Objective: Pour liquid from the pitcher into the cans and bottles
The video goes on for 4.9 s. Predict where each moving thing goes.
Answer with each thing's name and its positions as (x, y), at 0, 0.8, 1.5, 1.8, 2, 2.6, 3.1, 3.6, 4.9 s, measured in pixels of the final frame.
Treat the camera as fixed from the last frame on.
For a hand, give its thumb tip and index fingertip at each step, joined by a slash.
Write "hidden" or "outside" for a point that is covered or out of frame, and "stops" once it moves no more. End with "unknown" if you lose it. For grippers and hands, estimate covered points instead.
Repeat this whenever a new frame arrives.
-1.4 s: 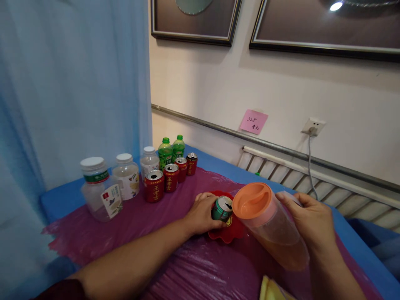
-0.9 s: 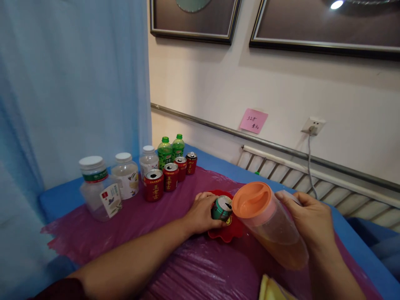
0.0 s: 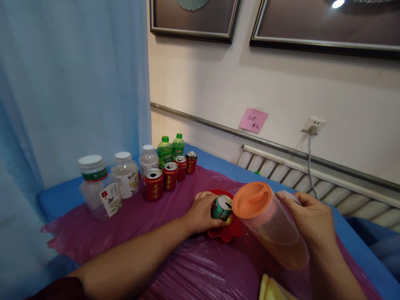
clear pitcher with orange lid: (270, 226) (270, 226) (270, 227) (271, 227) (270, 227) (270, 227) (270, 226) (270, 227) (265, 219)

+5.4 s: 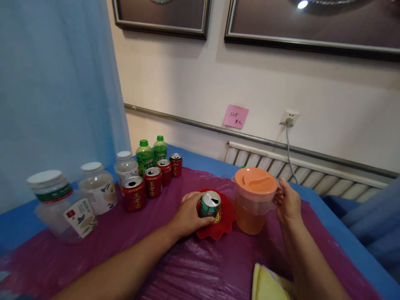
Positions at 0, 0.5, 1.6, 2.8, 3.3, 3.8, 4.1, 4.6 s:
small green can: (209, 206) (209, 205) (211, 198) (308, 200) (310, 208) stops
red can with gold lettering: (134, 194) (134, 194) (134, 194) (134, 194) (134, 194) (134, 194) (127, 194) (210, 182)
left hand: (213, 221)/(210, 196) (213, 219)/(210, 196) (211, 209)/(208, 186) (209, 204)/(210, 193) (210, 214)/(215, 204) (204, 210)/(213, 209) (206, 214)/(213, 206) (207, 205)/(209, 194)
right hand: (280, 178)/(281, 191) (287, 182)/(284, 189) (204, 210)/(218, 182) (301, 193)/(320, 193) (304, 222)/(310, 212) (125, 208)/(134, 183) (116, 203)/(128, 184) (203, 189)/(214, 165)

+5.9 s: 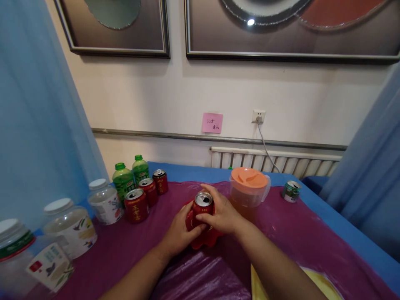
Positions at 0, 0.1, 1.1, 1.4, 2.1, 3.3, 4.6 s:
clear pitcher with orange lid: (247, 193) (247, 193) (247, 198) (246, 197) (244, 202) (243, 212) (241, 214)
left hand: (207, 223)/(203, 201) (207, 224)/(203, 202) (204, 221)/(198, 201) (203, 221)/(198, 202) (205, 228)/(201, 205) (208, 237)/(204, 211) (208, 237)/(204, 212)
right hand: (200, 219)/(201, 186) (199, 219)/(200, 187) (265, 176)/(258, 182) (267, 174)/(262, 184) (256, 167)/(264, 182) (249, 175)/(261, 188) (247, 176)/(259, 190)

